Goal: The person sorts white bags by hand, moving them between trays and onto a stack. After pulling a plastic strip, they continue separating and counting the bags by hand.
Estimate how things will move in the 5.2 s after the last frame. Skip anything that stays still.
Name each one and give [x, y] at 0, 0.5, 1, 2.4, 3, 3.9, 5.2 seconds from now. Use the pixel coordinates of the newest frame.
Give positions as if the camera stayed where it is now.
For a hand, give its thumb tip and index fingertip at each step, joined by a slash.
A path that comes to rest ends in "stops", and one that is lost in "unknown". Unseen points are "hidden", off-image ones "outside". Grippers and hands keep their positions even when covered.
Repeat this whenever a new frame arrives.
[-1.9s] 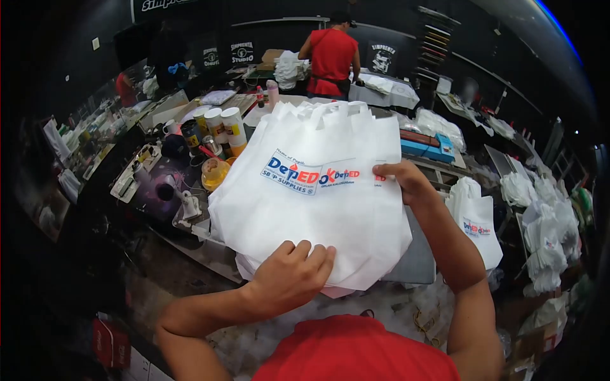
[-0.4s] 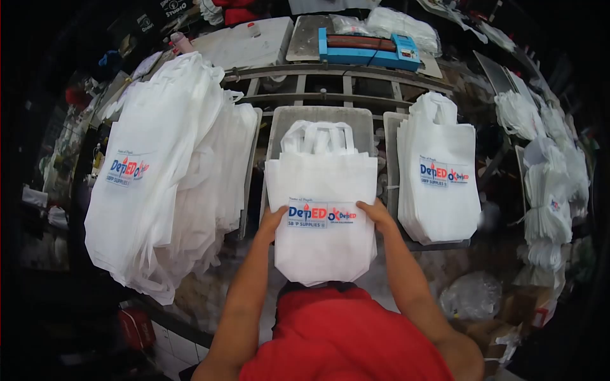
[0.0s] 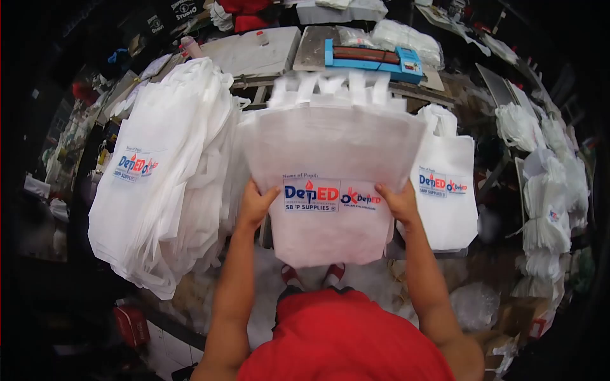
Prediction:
bunch of white printed tote bags: [329, 186] [335, 207] [330, 220] [332, 211] [326, 211] [327, 213] [331, 182]
left hand: [279, 184]/[273, 168] [266, 176]/[263, 157] [299, 213]/[296, 205] [298, 216]/[292, 215] [289, 200]/[283, 195] [299, 207]/[277, 207] [278, 183]/[270, 166]
right hand: [375, 184]/[383, 165] [397, 179]/[395, 158] [360, 200]/[361, 198] [370, 183]/[373, 176] [352, 191]/[364, 185] [354, 202]/[373, 193] [382, 173]/[386, 164]

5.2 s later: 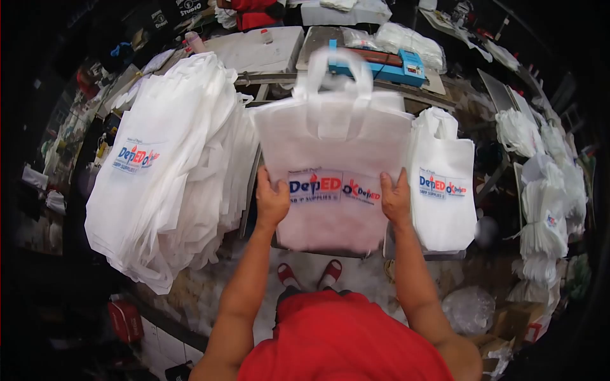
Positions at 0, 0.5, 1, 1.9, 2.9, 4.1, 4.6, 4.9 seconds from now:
bunch of white printed tote bags: [334, 179] [332, 208] [329, 185] [575, 251] [444, 188] stops
left hand: [281, 178]/[273, 162] [284, 173]/[276, 164] [282, 170]/[281, 160] [512, 263]/[550, 245] [418, 170]/[403, 156] [233, 318]/[233, 306] [109, 266]/[100, 251] [117, 250]/[113, 245]
right hand: [384, 171]/[389, 163] [374, 193]/[371, 185] [375, 170]/[378, 161] [525, 239]/[529, 233] [472, 193]/[478, 184] [288, 222]/[292, 216] [128, 221]/[109, 209] [132, 224]/[126, 219]

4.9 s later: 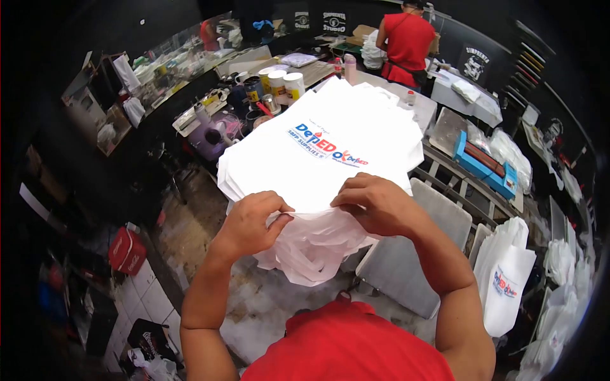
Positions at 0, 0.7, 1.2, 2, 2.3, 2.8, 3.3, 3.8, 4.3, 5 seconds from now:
bunch of white printed tote bags: [324, 146] [326, 148] [325, 143] [331, 120] [331, 101] [346, 114] [350, 115] [351, 118] [355, 100] [347, 127]
left hand: [288, 218]/[287, 211] [256, 142]/[264, 135] [275, 174]/[279, 164] [254, 128]/[253, 124] [253, 113]/[253, 109] [267, 117]/[267, 111] [290, 115]/[284, 107] [300, 146]/[300, 133] [285, 109]/[284, 101] [266, 141]/[273, 131]
right hand: [346, 208]/[336, 200] [326, 218]/[311, 198] [321, 183]/[329, 171] [344, 183]/[339, 171] [350, 195]/[351, 183] [327, 201]/[322, 192] [339, 149]/[347, 144] [344, 157]/[341, 150] [345, 190]/[346, 182] [341, 189]/[341, 186]

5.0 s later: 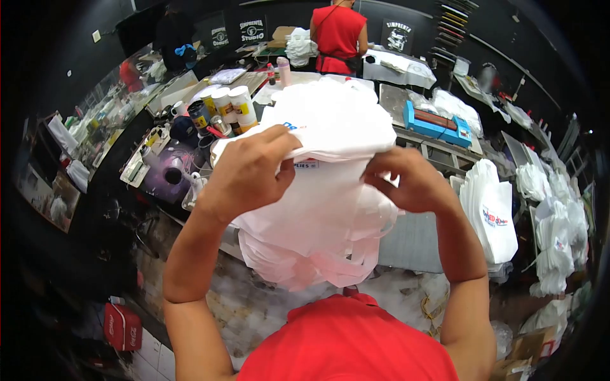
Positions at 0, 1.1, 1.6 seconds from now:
left hand: [284, 154]/[292, 141] [293, 152]/[286, 135] [276, 139]/[275, 126]
right hand: [371, 181]/[368, 178] [359, 152]/[367, 149] [342, 225]/[337, 219]

